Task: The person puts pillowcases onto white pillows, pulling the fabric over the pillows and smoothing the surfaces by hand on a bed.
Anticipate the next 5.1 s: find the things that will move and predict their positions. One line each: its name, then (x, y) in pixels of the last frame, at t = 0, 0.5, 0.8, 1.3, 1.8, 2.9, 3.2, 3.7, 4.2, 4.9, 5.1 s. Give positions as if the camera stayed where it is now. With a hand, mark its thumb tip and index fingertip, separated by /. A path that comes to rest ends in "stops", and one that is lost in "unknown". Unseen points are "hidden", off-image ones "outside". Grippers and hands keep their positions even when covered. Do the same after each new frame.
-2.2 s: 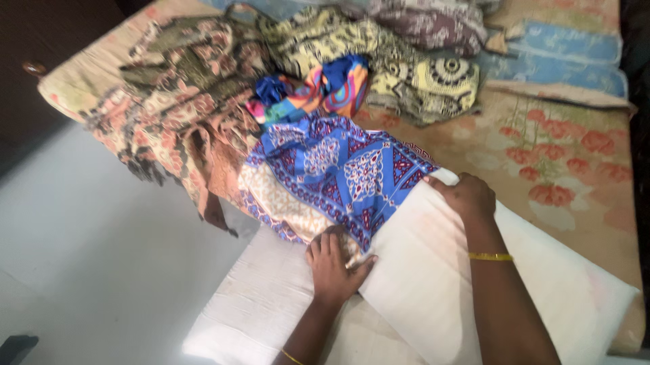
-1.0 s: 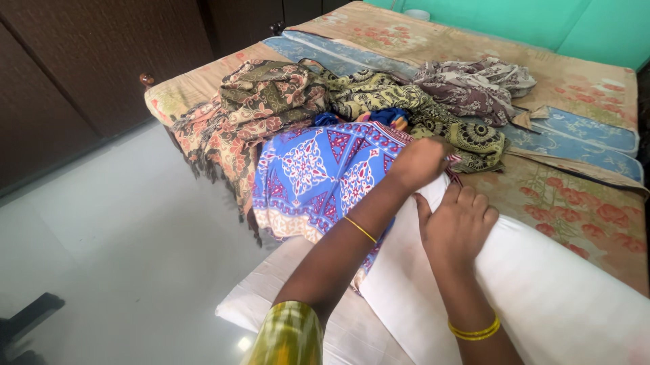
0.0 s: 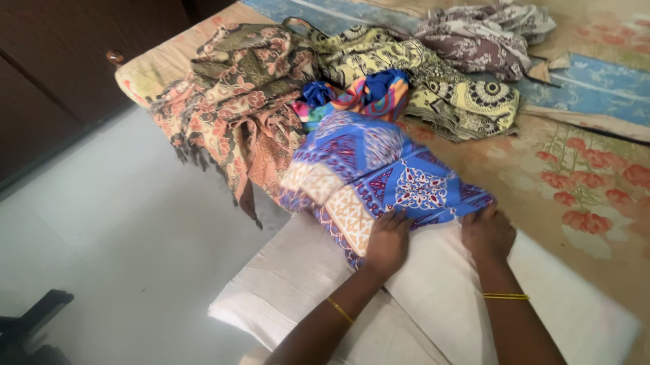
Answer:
white pillow: (457, 279) (457, 284) (461, 284) (461, 284) (481, 274) (523, 208) (466, 233) (408, 270) (407, 271) (422, 285) (415, 284)
blue patterned pillowcase: (376, 182) (389, 183) (388, 193) (382, 197) (375, 190) (419, 81) (353, 124) (352, 186) (359, 187) (366, 193) (369, 194)
left hand: (408, 233)/(412, 212) (397, 243)/(399, 229) (407, 271)/(413, 257) (389, 264)/(374, 243) (376, 252)/(358, 235) (370, 248)/(355, 226) (339, 242)/(329, 220) (337, 238)/(330, 225) (337, 237)/(314, 221) (380, 249)/(383, 230) (376, 251)/(377, 234)
right hand: (468, 204)/(491, 201) (464, 216)/(457, 204) (462, 218)/(458, 214) (479, 219)/(474, 213) (421, 249)/(422, 236) (532, 92)/(552, 71) (491, 122)/(510, 104) (429, 196)/(431, 170) (431, 198)/(431, 193) (437, 203)/(439, 173) (442, 206)/(437, 185)

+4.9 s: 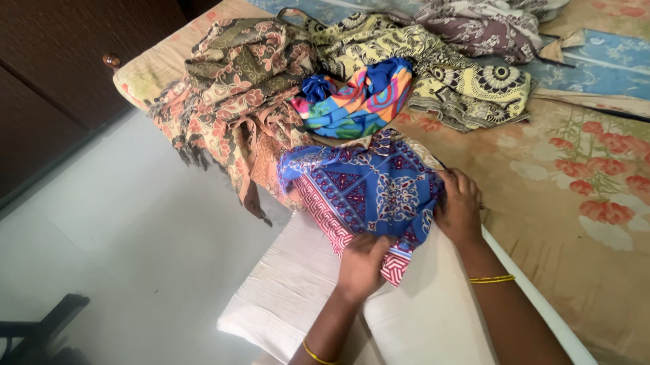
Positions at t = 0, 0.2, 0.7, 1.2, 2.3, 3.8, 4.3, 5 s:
white pillow: (427, 289) (420, 287) (416, 288) (413, 295) (415, 308) (424, 315) (421, 310) (420, 300)
blue patterned pillowcase: (366, 198) (369, 198) (368, 197) (368, 204) (370, 213) (379, 207) (380, 205) (373, 209)
left hand: (382, 254)/(384, 236) (378, 256)/(378, 240) (361, 246)/(357, 233) (329, 247)/(333, 236) (345, 265)/(344, 250) (402, 221)/(378, 194) (384, 207)/(353, 181) (359, 183)/(351, 165)
right hand: (439, 203)/(440, 173) (445, 205)/(438, 184) (449, 201)/(444, 192) (490, 190)/(486, 157) (429, 216)/(431, 202) (433, 215)/(434, 201) (432, 213)/(433, 200) (434, 208)/(434, 196)

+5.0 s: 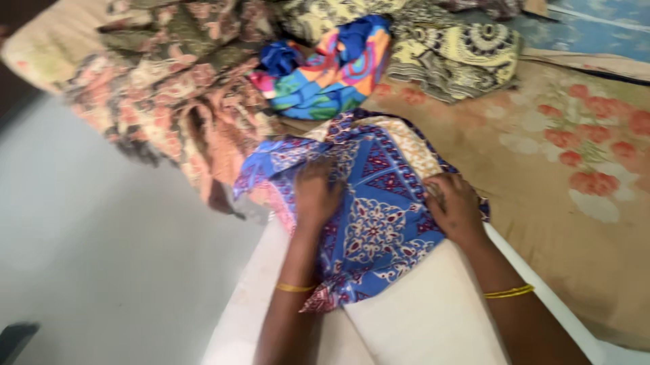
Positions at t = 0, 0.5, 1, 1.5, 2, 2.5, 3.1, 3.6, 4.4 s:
white pillow: (421, 304) (430, 315) (428, 313) (435, 309) (419, 305) (420, 303) (410, 298) (410, 301) (432, 297)
left hand: (342, 174)/(330, 152) (425, 302)/(460, 306) outside/(542, 362) (425, 251)/(429, 227) (393, 192)/(369, 158) (381, 160)/(350, 136) (371, 161)/(344, 142) (371, 215)/(350, 181) (346, 251)/(347, 242)
right hand: (429, 194)/(428, 180) (433, 197)/(433, 182) (435, 197)/(435, 184) (429, 196)/(429, 182) (424, 197)/(425, 182) (427, 196)/(426, 182) (425, 195)/(426, 183) (427, 199)/(431, 188) (456, 219)/(449, 201)

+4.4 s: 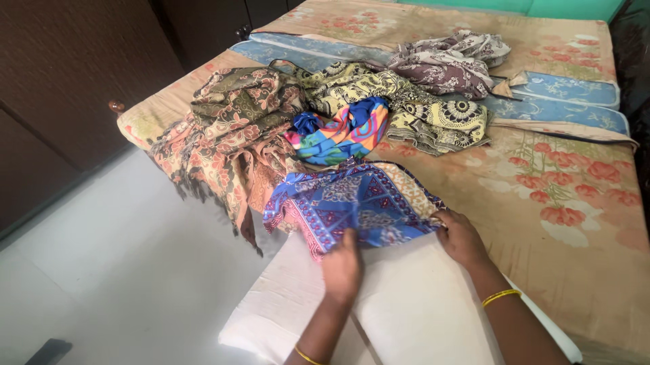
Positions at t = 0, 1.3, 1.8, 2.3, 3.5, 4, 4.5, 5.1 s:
white pillow: (421, 289) (413, 304) (416, 316) (412, 310) (403, 260) (400, 266) (401, 270) (430, 284)
blue patterned pillowcase: (355, 208) (363, 215) (364, 227) (358, 233) (311, 213) (304, 207) (319, 195) (349, 211)
left hand: (351, 243)/(352, 237) (356, 282)/(355, 256) (370, 324)/(366, 302) (362, 317)/(355, 296) (324, 276)/(318, 262) (334, 271)/(313, 254) (333, 276)/(334, 263) (405, 268)/(386, 239)
right hand: (440, 230)/(434, 215) (413, 250)/(408, 230) (429, 260)/(423, 249) (436, 256)/(434, 235) (385, 273)/(366, 257) (396, 213)/(407, 192) (416, 221)/(438, 227) (425, 222)/(450, 224)

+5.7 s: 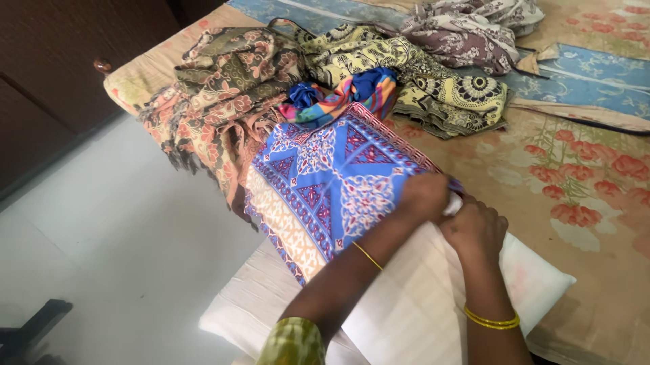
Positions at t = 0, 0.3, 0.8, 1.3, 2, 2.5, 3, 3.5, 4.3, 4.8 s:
white pillow: (416, 279) (422, 296) (419, 288) (411, 289) (424, 278) (373, 273) (378, 281) stops
blue patterned pillowcase: (340, 188) (350, 189) (352, 207) (349, 202) (362, 198) (380, 190) (380, 183) stops
left hand: (443, 209)/(445, 189) (493, 221)/(501, 205) (398, 271)/(397, 247) (361, 289)/(365, 283) (352, 297)/(327, 261) (303, 227)/(302, 219) (370, 177)/(365, 166) (382, 182)/(373, 165) (383, 178)/(373, 159) (382, 178)/(374, 159)
right hand: (428, 213)/(464, 210) (462, 214)/(474, 214) (463, 220)/(469, 207) (453, 218)/(457, 212) (461, 201)/(465, 201) (452, 256)/(458, 263) (379, 203)/(392, 186) (392, 210)/(399, 187) (392, 136)/(395, 124) (409, 136)/(421, 126)

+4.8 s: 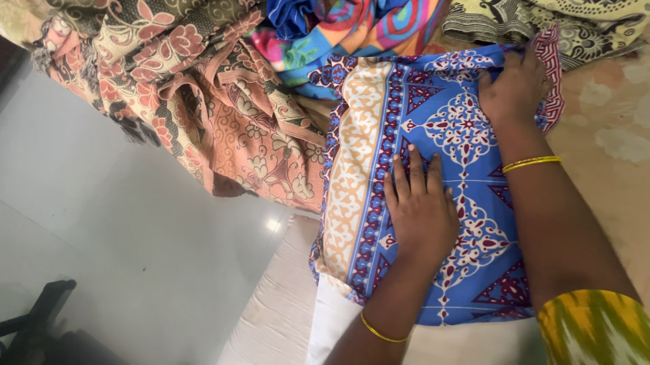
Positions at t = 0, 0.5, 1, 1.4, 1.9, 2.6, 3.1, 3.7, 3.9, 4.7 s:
white pillow: (442, 340) (442, 340) (442, 340) (442, 340) (442, 340) (414, 330) (412, 326) outside (434, 364) (475, 284)
blue patterned pillowcase: (437, 188) (439, 176) (436, 168) (436, 170) (421, 202) (434, 232) (431, 189) (434, 234) (441, 232) (499, 226)
left hand: (449, 192)/(433, 155) (449, 189)/(432, 151) (445, 188)/(429, 151) (442, 185)/(430, 149) (431, 207)/(413, 173) (328, 344)/(310, 283) (307, 259)/(308, 248) (275, 275)/(281, 261) (308, 284)/(306, 275) (292, 337)/(298, 328)
right hand: (482, 74)/(508, 53) (409, 53)/(411, 48) (426, 31)/(433, 15) (457, 66)/(482, 60) (463, 193)/(496, 154) (518, 289)/(550, 253) outside outside outside (427, 349)/(458, 303)

